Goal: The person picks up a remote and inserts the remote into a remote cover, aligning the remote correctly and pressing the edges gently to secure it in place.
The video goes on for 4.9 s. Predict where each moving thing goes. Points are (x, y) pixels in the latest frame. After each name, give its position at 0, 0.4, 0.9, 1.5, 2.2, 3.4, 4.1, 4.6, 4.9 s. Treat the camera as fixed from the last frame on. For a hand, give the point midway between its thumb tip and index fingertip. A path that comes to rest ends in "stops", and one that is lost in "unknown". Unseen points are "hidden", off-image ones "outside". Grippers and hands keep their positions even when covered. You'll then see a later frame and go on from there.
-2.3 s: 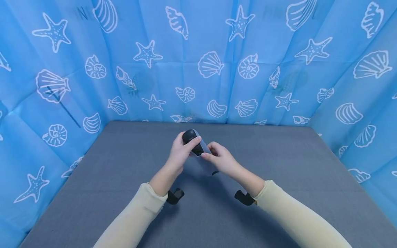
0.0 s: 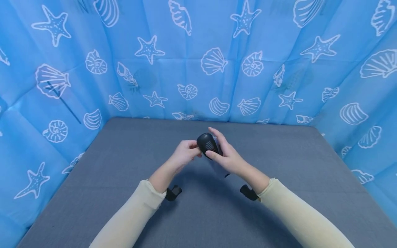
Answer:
black remote control: (212, 152) (218, 156) (221, 159) (220, 164) (220, 163) (206, 163) (207, 160) (206, 157) (204, 154)
translucent silicone remote cover: (216, 162) (221, 165) (223, 167) (225, 173) (224, 170) (208, 170) (208, 166) (206, 163) (205, 161)
left hand: (209, 149) (209, 148) (205, 145) (203, 147) (203, 151) (196, 148) (197, 142) (200, 147) (202, 151)
right hand: (210, 139) (212, 141) (212, 145) (210, 154) (211, 157) (197, 148) (201, 142) (206, 137) (206, 140)

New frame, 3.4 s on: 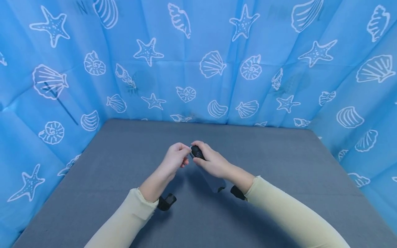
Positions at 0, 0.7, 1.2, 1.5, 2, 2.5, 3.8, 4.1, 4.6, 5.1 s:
black remote control: (204, 165) (205, 163) (204, 159) (202, 156) (199, 155) (196, 155) (197, 163) (197, 164) (195, 168) (192, 170)
translucent silicone remote cover: (207, 173) (206, 169) (204, 166) (203, 164) (198, 161) (195, 161) (195, 161) (195, 161) (193, 166) (190, 167)
left hand: (194, 150) (195, 145) (198, 149) (200, 154) (207, 156) (202, 155) (204, 166) (203, 166) (201, 169) (203, 173)
right hand: (195, 150) (200, 144) (205, 139) (204, 142) (206, 138) (209, 141) (208, 154) (208, 159) (205, 163) (203, 165)

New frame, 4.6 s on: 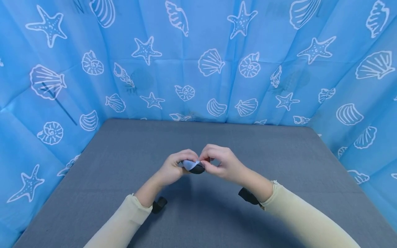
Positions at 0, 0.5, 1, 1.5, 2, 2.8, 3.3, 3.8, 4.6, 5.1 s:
black remote control: (194, 167) (191, 169) (193, 172) (196, 168) (196, 163) (197, 160) (197, 160) (198, 162) (195, 159) (196, 158)
translucent silicone remote cover: (192, 165) (189, 167) (190, 169) (193, 165) (193, 161) (195, 158) (195, 158) (196, 161) (193, 158) (194, 157)
left hand: (200, 168) (201, 172) (202, 175) (203, 173) (204, 168) (204, 164) (201, 165) (201, 164) (204, 161) (204, 161)
right hand: (204, 162) (202, 164) (202, 170) (207, 164) (213, 156) (219, 153) (221, 153) (221, 158) (218, 155) (216, 156)

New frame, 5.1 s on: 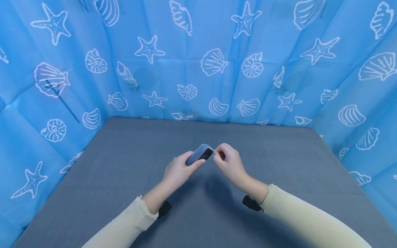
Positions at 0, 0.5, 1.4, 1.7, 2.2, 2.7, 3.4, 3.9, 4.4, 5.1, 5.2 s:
black remote control: (198, 157) (199, 157) (196, 156) (197, 159) (197, 161) (195, 160) (196, 156) (198, 150) (199, 142) (194, 140) (193, 140)
translucent silicone remote cover: (197, 156) (197, 156) (194, 155) (197, 157) (197, 160) (195, 160) (196, 156) (198, 150) (199, 142) (194, 140) (193, 140)
left hand: (206, 160) (207, 160) (205, 159) (207, 160) (206, 162) (206, 161) (201, 154) (186, 141) (181, 136) (187, 123) (189, 123)
right hand: (219, 155) (219, 158) (222, 154) (217, 156) (216, 158) (214, 164) (216, 163) (218, 160) (216, 157) (210, 158) (209, 159)

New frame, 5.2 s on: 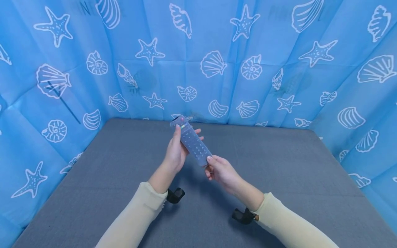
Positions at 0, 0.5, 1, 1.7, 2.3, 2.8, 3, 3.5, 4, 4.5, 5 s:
black remote control: (192, 141) (189, 139) (186, 136) (180, 132) (175, 133) (172, 133) (173, 135) (170, 135) (171, 135) (174, 140) (176, 136)
translucent silicone remote cover: (192, 141) (189, 139) (186, 136) (182, 133) (176, 134) (174, 135) (174, 136) (171, 136) (173, 135) (174, 140) (177, 137)
left hand: (188, 124) (187, 124) (183, 120) (177, 117) (173, 117) (169, 118) (170, 119) (166, 120) (166, 118) (170, 124) (175, 121)
right hand: (208, 159) (207, 158) (207, 152) (206, 145) (197, 152) (202, 146) (202, 147) (200, 147) (204, 147) (202, 152) (204, 148)

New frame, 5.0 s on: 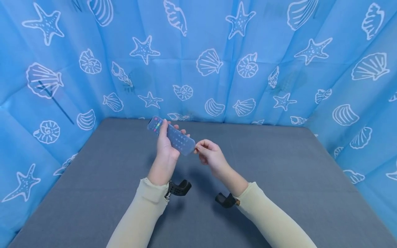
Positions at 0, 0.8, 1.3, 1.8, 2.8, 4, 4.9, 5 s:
black remote control: (172, 136) (177, 138) (186, 135) (195, 130) (200, 139) (204, 145) (205, 149) (205, 150)
translucent silicone remote cover: (173, 136) (177, 138) (186, 135) (195, 130) (200, 139) (204, 145) (205, 149) (205, 150)
left hand: (171, 121) (178, 123) (188, 124) (196, 135) (200, 142) (204, 147) (205, 151) (205, 151)
right hand: (200, 147) (197, 152) (203, 151) (208, 149) (218, 132) (215, 136) (216, 140) (216, 141)

